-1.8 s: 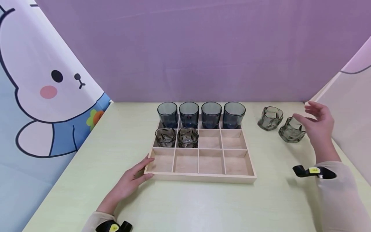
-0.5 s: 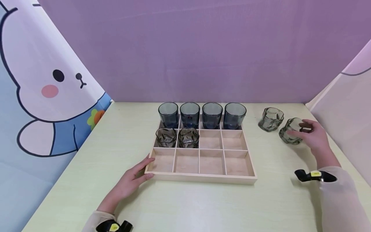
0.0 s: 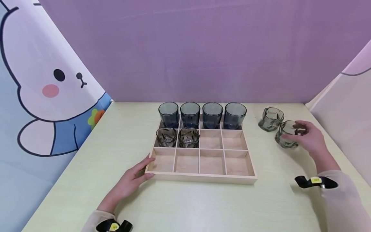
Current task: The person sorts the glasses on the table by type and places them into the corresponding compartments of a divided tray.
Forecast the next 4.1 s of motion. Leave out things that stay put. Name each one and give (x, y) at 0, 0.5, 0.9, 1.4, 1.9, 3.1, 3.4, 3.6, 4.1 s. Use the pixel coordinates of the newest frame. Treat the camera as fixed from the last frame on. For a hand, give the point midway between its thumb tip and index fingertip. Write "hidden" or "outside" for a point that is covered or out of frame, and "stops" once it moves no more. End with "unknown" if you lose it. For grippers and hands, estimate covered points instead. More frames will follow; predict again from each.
short faceted gray glass: (289, 135) (279, 134) (271, 134) (262, 134) (250, 134) (221, 135) (215, 134) (212, 134) (211, 137)
right hand: (288, 128) (275, 128) (267, 127) (258, 129) (245, 131) (217, 132) (211, 131) (209, 132) (207, 138)

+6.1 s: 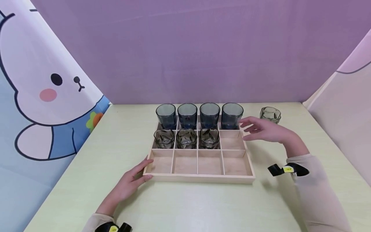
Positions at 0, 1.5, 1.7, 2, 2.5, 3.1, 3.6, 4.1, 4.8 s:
short faceted gray glass: (270, 117) (270, 117) (268, 119) (267, 119) (267, 119) (265, 121) (262, 128) (261, 129) (258, 131)

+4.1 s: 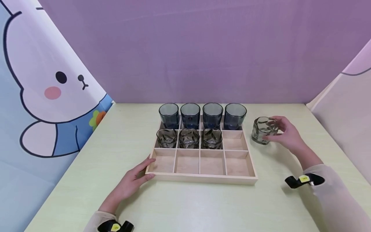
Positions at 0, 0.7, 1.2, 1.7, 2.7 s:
short faceted gray glass: (264, 130) (262, 132) (256, 132) (247, 134) (234, 137)
right hand: (266, 128) (263, 129) (258, 130) (247, 131) (235, 135)

